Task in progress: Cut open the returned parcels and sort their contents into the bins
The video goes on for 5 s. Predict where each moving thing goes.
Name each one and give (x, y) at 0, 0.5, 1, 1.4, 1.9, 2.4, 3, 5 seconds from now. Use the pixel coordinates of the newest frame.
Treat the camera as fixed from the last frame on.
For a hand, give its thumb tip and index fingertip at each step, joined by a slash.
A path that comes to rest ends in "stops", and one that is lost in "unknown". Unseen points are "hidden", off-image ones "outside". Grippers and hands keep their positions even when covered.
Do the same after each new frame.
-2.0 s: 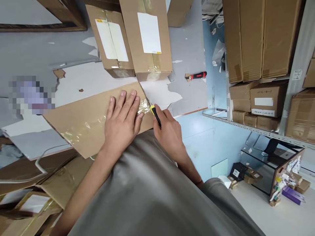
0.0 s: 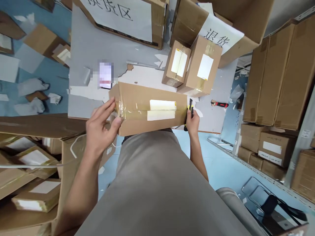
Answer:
long taped cardboard parcel: (150, 110) (156, 108) (151, 107) (151, 107) (155, 107) (156, 107) (157, 108) (167, 110)
yellow and black utility knife: (191, 109) (188, 110) (143, 113) (143, 112) (142, 110) (141, 109) (193, 113) (191, 112)
left hand: (122, 116)/(120, 100) (136, 109)/(133, 98) (135, 112)/(136, 104) (135, 112)/(136, 103) (135, 111)/(136, 103) (135, 110)/(135, 102) (135, 110)/(132, 101) unknown
right hand: (188, 109)/(187, 114) (185, 112)/(186, 104) (150, 115)/(141, 108) (151, 114)/(141, 108) (151, 112)/(141, 107) (150, 110)/(140, 106) (198, 115)/(190, 113) (193, 117)/(193, 108)

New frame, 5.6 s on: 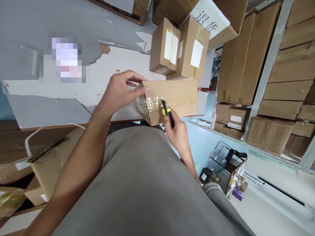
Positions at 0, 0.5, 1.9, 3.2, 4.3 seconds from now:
long taped cardboard parcel: (168, 101) (167, 99) (168, 100) (158, 95) (162, 93)
yellow and black utility knife: (168, 114) (148, 112) (214, 106) (201, 106) (204, 106)
left hand: (149, 88)/(147, 80) (149, 89)/(148, 81) (151, 91)/(141, 77) (155, 88)/(136, 71) (158, 89)/(137, 76)
right hand: (166, 117)/(167, 104) (150, 117)/(154, 100) (203, 107)/(198, 108) (195, 109)/(190, 101) (195, 110)/(194, 101)

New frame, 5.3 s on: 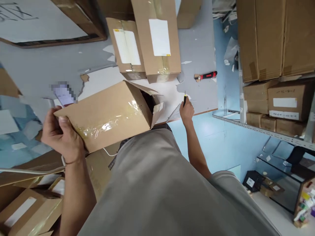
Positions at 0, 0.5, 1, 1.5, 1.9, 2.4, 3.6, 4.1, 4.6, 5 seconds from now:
long taped cardboard parcel: (111, 115) (104, 125) (118, 110) (111, 112) (119, 114) (116, 112) (114, 125) stops
yellow and black utility knife: (185, 100) (178, 107) (178, 107) (178, 107) (178, 107) (178, 107) (178, 107) hidden hidden hidden
red paperback book: hidden hidden hidden (145, 105) (145, 105) (145, 105) (139, 103) (122, 83) (85, 29) (103, 72)
left hand: (65, 116)/(55, 108) (47, 135)/(53, 146) unknown
right hand: (184, 103)/(187, 97) (151, 97)/(148, 103) (166, 102)/(166, 109) (158, 89)/(161, 88) (153, 69)/(158, 73) (165, 97)/(162, 77) (140, 110)/(139, 107) unknown

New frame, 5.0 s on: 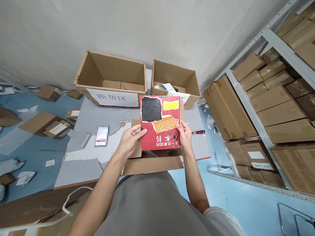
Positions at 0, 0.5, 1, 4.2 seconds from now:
red paperback book: (160, 123) (158, 129) (167, 119) hidden
left hand: (149, 128)/(150, 125) (156, 128)/(161, 122) (154, 128)/(152, 120) outside
right hand: (175, 123)/(173, 121) (165, 127)/(158, 121) (178, 121)/(176, 122) outside

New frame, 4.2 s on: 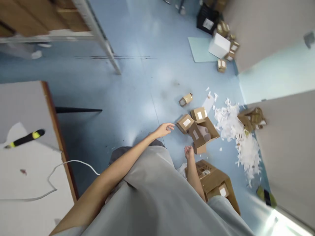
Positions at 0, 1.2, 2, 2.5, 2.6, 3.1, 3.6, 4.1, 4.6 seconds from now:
left hand: (172, 132)/(174, 127) outside outside outside outside outside (40, 235)/(40, 232) outside/(45, 230) outside
right hand: (181, 139)/(182, 139) outside outside outside outside (27, 183)/(35, 170) (15, 191)/(20, 183) outside/(23, 175) outside

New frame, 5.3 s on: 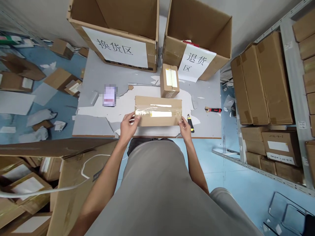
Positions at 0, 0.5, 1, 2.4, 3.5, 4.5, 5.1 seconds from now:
large labelled cardboard parcel: (158, 111) (154, 113) (155, 117) (137, 116) (154, 110) (159, 114) (159, 114)
small labelled cardboard parcel: (170, 81) (170, 81) (170, 81) (170, 81) (170, 81) (177, 77) (185, 80)
left hand: (138, 116)/(136, 112) (137, 129)/(137, 126) (134, 121)/(135, 121) (114, 126)/(114, 126) (130, 105)/(127, 107) (171, 91)/(169, 86) (151, 100)/(141, 91)
right hand: (179, 120)/(180, 115) (171, 129)/(171, 124) (177, 124)/(176, 120) (134, 126)/(142, 123) (178, 109)/(176, 108) (176, 86)/(177, 86) (188, 125)/(190, 122)

